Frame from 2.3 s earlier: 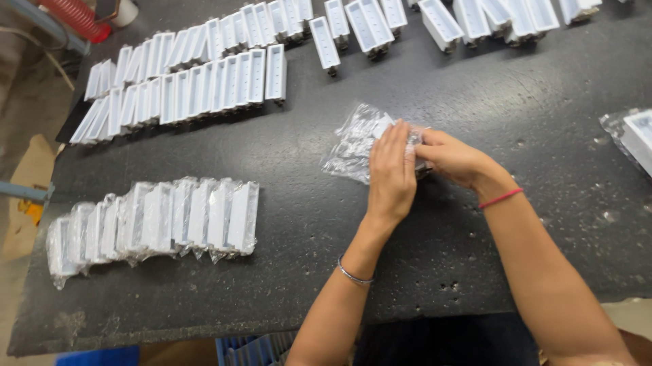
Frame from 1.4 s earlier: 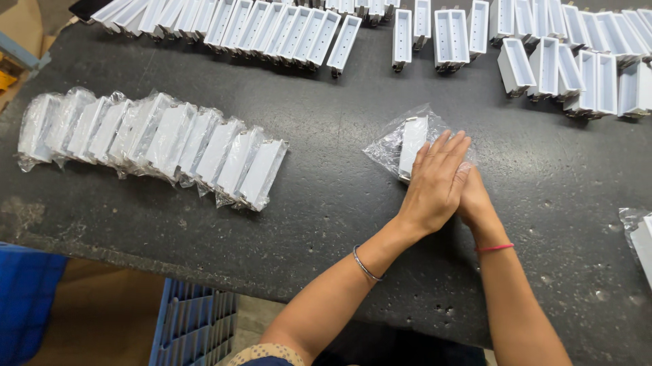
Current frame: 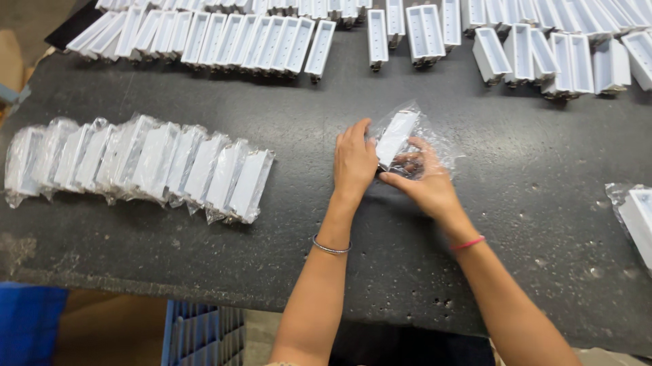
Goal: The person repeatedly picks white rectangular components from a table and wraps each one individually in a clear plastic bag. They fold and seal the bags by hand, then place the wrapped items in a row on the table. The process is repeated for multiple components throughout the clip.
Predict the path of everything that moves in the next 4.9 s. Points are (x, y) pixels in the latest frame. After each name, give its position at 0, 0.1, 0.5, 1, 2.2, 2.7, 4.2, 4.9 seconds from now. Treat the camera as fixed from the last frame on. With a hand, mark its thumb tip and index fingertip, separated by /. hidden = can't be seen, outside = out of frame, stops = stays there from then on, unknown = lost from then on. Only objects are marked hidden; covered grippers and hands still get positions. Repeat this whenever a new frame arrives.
white rectangular component: (395, 139) (397, 138) (386, 213) (388, 228) (410, 204) (432, 153) (398, 194) (403, 169)
clear plastic bag: (413, 142) (414, 142) (401, 198) (396, 217) (384, 195) (420, 126) (402, 182) (408, 162)
left hand: (373, 139)/(366, 119) (376, 142)/(373, 122) (393, 155)/(376, 127) (412, 194)/(401, 179) (372, 151)/(381, 133) (403, 174)/(396, 139) (412, 167)/(394, 127) (412, 158)/(404, 129)
right hand: (386, 179)/(410, 140) (385, 173)/(408, 139) (423, 214)/(403, 188) (418, 171)/(415, 158) (416, 176)/(400, 168) (455, 138)/(440, 131) (418, 173)/(406, 156) (429, 155)/(419, 139)

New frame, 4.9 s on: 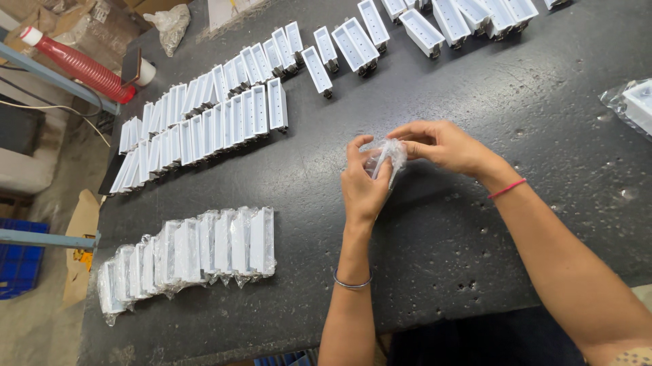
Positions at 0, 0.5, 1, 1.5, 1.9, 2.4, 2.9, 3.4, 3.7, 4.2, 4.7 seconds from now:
left hand: (388, 158)/(368, 137) (390, 161)/(374, 135) (389, 160)/(385, 137) (390, 159)/(387, 138) (393, 160)/(390, 141) (387, 162)/(388, 148) (389, 158)/(375, 161) (387, 162)/(386, 140) (389, 161)/(387, 139) (393, 160)/(383, 144) (398, 164)/(374, 137)
right hand: (402, 148)/(389, 138) (402, 143)/(386, 135) (400, 140)/(394, 132) (394, 139)/(394, 142) (397, 147)/(396, 146) (396, 144)/(394, 143) (396, 145)/(394, 145) (398, 145)/(394, 146) (398, 145)/(396, 143) (399, 155)/(397, 149) (396, 156)/(401, 146)

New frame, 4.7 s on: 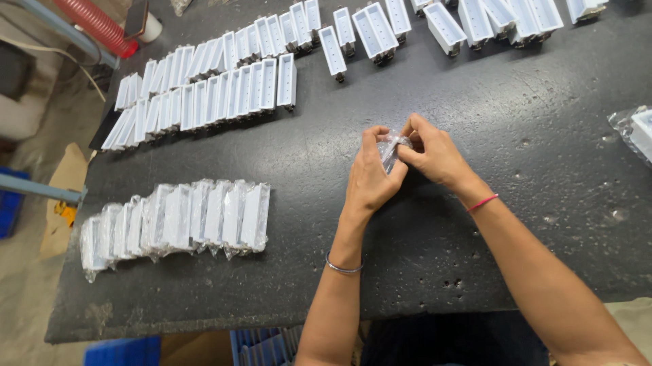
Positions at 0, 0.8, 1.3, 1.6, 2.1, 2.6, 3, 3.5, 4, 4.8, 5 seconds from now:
white rectangular component: (388, 156) (402, 178) (309, 175) (196, 201) stops
clear plastic bag: (390, 148) (404, 177) (310, 169) (196, 196) (194, 197) (193, 203) stops
pair of bagged white components: (638, 132) (638, 132) (638, 132) (638, 132) (638, 132) (638, 132) (638, 132) (638, 132) (638, 132) (418, 152) (308, 159)
left hand: (401, 158)/(381, 128) (428, 166)/(419, 130) (314, 176)/(304, 155) (199, 199)/(189, 176) (202, 202)/(183, 182) (276, 194)/(239, 175) (275, 186)/(254, 168) (321, 165)/(299, 141) (377, 146)/(368, 129) (440, 158)/(418, 139) (334, 157)/(308, 146)
right hand: (399, 149)/(405, 141) (437, 119)/(433, 116) (434, 114)/(433, 111) (435, 114)/(432, 113) (439, 112)/(439, 110) (440, 116)/(437, 115) (441, 115)/(438, 114) (433, 128)/(426, 126) (472, 138)/(471, 126) (437, 196)/(440, 142) (406, 212)/(400, 173)

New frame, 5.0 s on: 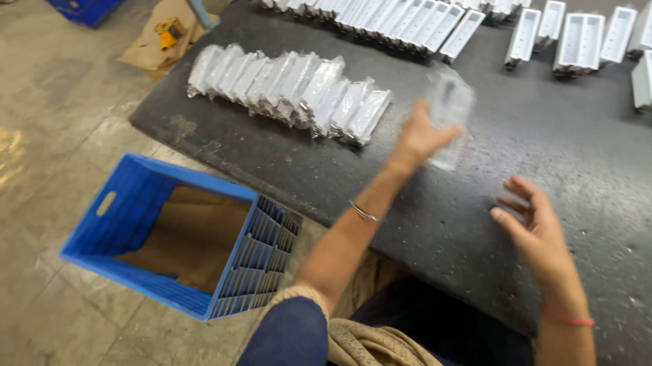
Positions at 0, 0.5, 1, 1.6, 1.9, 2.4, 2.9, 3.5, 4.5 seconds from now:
pair of bagged white components: (448, 114) (356, 71) (355, 95) hidden hidden hidden hidden hidden (357, 104)
clear plastic bag: hidden hidden hidden hidden hidden hidden outside outside (567, 154)
left hand: (461, 129)/(439, 107) (355, 86)/(338, 64) (371, 102)/(350, 69) (464, 180)/(470, 152) (453, 167)/(461, 142) (467, 173)/(470, 148) (451, 164)/(461, 143) (551, 213)/(564, 178) (532, 144)/(522, 126)
right hand: (496, 214)/(512, 180) (491, 224)/(491, 207) (491, 225)/(489, 210) (499, 353)/(484, 328) outside outside outside outside (606, 165)/(650, 156)

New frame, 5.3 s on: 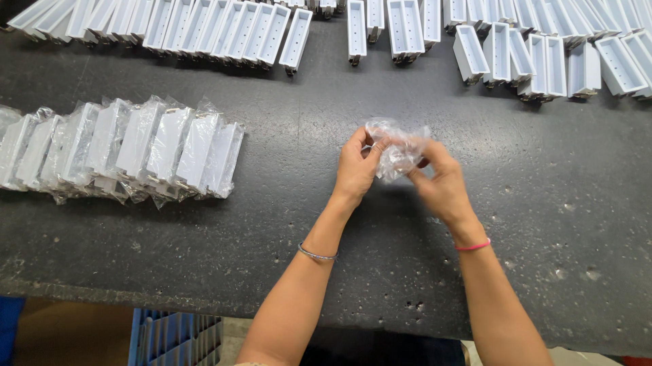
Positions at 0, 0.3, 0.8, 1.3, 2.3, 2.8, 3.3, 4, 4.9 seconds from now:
clear plastic bag: (397, 148) (384, 140) (389, 147) (396, 150) (411, 152) (407, 146) (395, 153) (384, 159) (383, 155)
left hand: (388, 135)/(386, 132) (351, 118)/(346, 129) (358, 120)/(358, 121) (363, 126)/(358, 125) (365, 141)/(364, 139) (359, 143)/(353, 133) (330, 130)/(327, 129) (330, 129)/(328, 132) (331, 131)/(330, 126)
right hand: (405, 162)/(405, 143) (425, 160)/(424, 151) (444, 150)/(438, 144) (418, 170)/(427, 120) (395, 193)/(410, 127) (401, 182)/(420, 126) (406, 202)/(404, 153) (401, 207)/(394, 154) (404, 200)/(397, 157)

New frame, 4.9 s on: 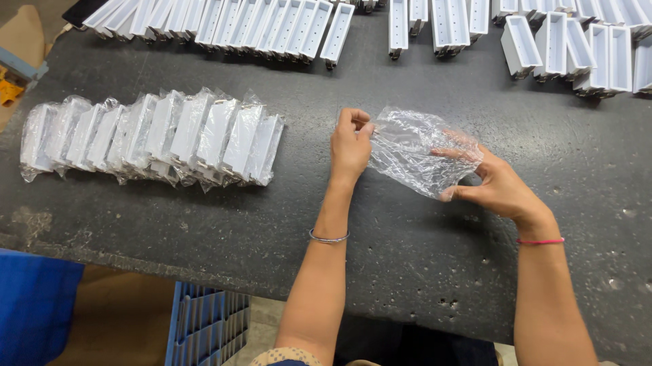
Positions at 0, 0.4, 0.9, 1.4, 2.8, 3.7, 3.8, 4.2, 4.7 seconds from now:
clear plastic bag: (421, 150) (428, 141) (421, 149) (395, 136) (405, 133) (415, 126) (411, 129) (420, 202) (422, 186)
white rectangular component: (522, 45) (522, 45) (522, 45) (522, 45) (440, 137) (407, 130) (400, 129) (416, 210) (417, 188)
left hand: (368, 125)/(367, 120) (374, 128)/(383, 103) (383, 135)/(386, 111) (423, 141)/(409, 96) (459, 151)/(460, 136) (458, 152)/(461, 122) (449, 150)/(448, 111) (440, 194)/(431, 158) (433, 154)/(431, 150)
right hand: (441, 196)/(435, 153) (449, 178)/(460, 121) (443, 194)/(449, 127) (422, 169)/(430, 126) (471, 166)/(464, 161) (437, 167)/(433, 146) (437, 171)/(432, 151) (458, 183)/(451, 173) (465, 154)/(454, 130)

